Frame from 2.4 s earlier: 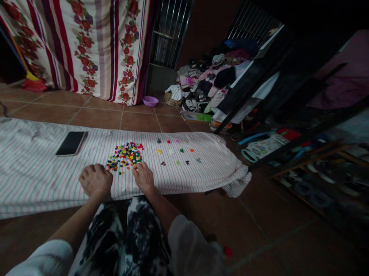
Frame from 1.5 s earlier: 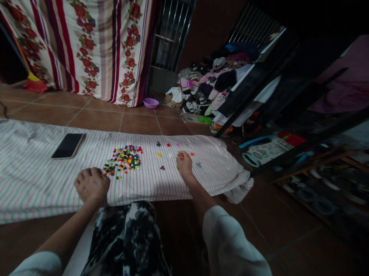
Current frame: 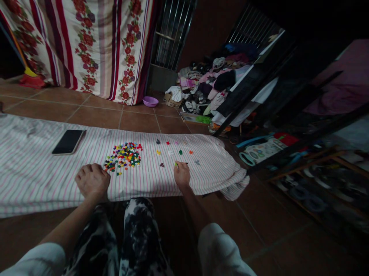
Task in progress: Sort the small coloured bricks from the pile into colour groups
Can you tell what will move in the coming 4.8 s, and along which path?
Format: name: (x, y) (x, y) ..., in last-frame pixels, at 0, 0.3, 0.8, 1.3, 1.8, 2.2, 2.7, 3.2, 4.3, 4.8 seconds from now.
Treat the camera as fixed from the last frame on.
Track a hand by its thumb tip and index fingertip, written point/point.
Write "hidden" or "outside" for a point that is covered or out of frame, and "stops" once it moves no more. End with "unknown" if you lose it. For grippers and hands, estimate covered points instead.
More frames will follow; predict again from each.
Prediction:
right hand: (177, 167)/(175, 164) (177, 167)/(174, 165) (176, 168)/(173, 164) (171, 165)/(167, 161) (140, 166)/(138, 163) (141, 165)/(138, 161) (141, 165)/(139, 159) (142, 165)/(140, 162) (127, 155)/(124, 155) (126, 154)/(124, 156)

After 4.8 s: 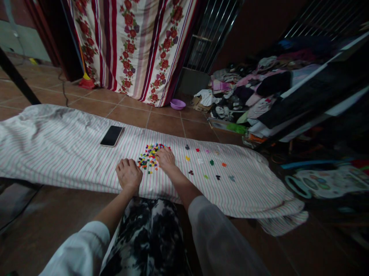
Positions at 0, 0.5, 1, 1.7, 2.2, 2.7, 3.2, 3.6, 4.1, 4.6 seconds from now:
small lime green brick: hidden hidden hidden (156, 157) (164, 164) (205, 175) stops
right hand: (156, 156)/(154, 157) (157, 158)/(154, 159) (156, 159)/(155, 158) (157, 158)/(154, 157) (162, 164)/(159, 163) (207, 176)/(203, 173) (206, 179)/(202, 176) (204, 177)/(203, 174) (206, 178)/(203, 174) (206, 178)/(205, 174)

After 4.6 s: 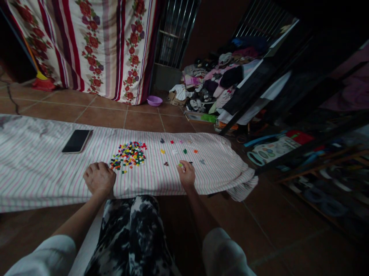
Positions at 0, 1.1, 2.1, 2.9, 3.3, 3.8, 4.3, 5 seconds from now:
small lime green brick: hidden hidden hidden hidden (119, 152) (122, 154) (154, 158) (181, 162)
right hand: (179, 165)/(179, 162) (137, 173)/(131, 171) (127, 162)/(123, 159) (120, 153)/(118, 155) (120, 152)/(118, 154) (125, 157)/(122, 155) (154, 161)/(152, 159) (184, 165)/(180, 162)

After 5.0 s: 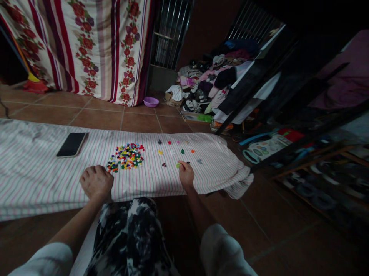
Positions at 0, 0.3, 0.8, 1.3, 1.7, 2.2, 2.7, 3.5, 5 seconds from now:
left hand: (104, 171)/(101, 171) (105, 170)/(100, 171) (104, 171)/(100, 171) (105, 171)/(101, 170) (105, 171)/(100, 170) (105, 170)/(100, 171) (104, 171)/(100, 171) (104, 172)/(101, 170) (107, 167)/(101, 162)
right hand: (181, 165)/(178, 163) (181, 166)/(177, 163) (179, 166)/(177, 163) (178, 166)/(177, 163) (180, 168)/(177, 163) (179, 167)/(176, 163) (178, 167)/(175, 164) (179, 166)/(178, 162) (120, 172)/(117, 166)

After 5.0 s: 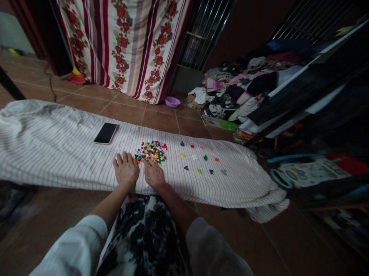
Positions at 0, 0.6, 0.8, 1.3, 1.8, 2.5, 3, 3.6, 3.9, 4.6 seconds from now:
small lime green brick: hidden hidden hidden hidden (143, 155) (200, 167) (201, 170) stops
right hand: (145, 167)/(142, 160) (141, 158)/(138, 159) (140, 158)/(137, 159) (138, 156)/(138, 158) (143, 157)/(142, 157) (202, 171)/(199, 168) (205, 175)/(200, 170) (201, 175)/(200, 168) stops

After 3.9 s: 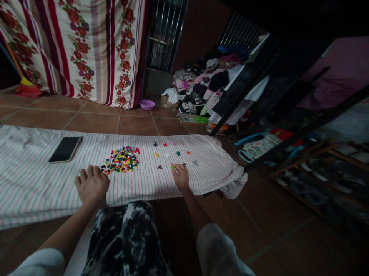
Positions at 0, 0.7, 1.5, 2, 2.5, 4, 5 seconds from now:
right hand: (174, 169)/(172, 166) (174, 169)/(173, 164) (175, 167)/(176, 163) (175, 165)/(174, 162) (137, 170)/(134, 168) (172, 154)/(170, 152) (172, 152)/(168, 151)

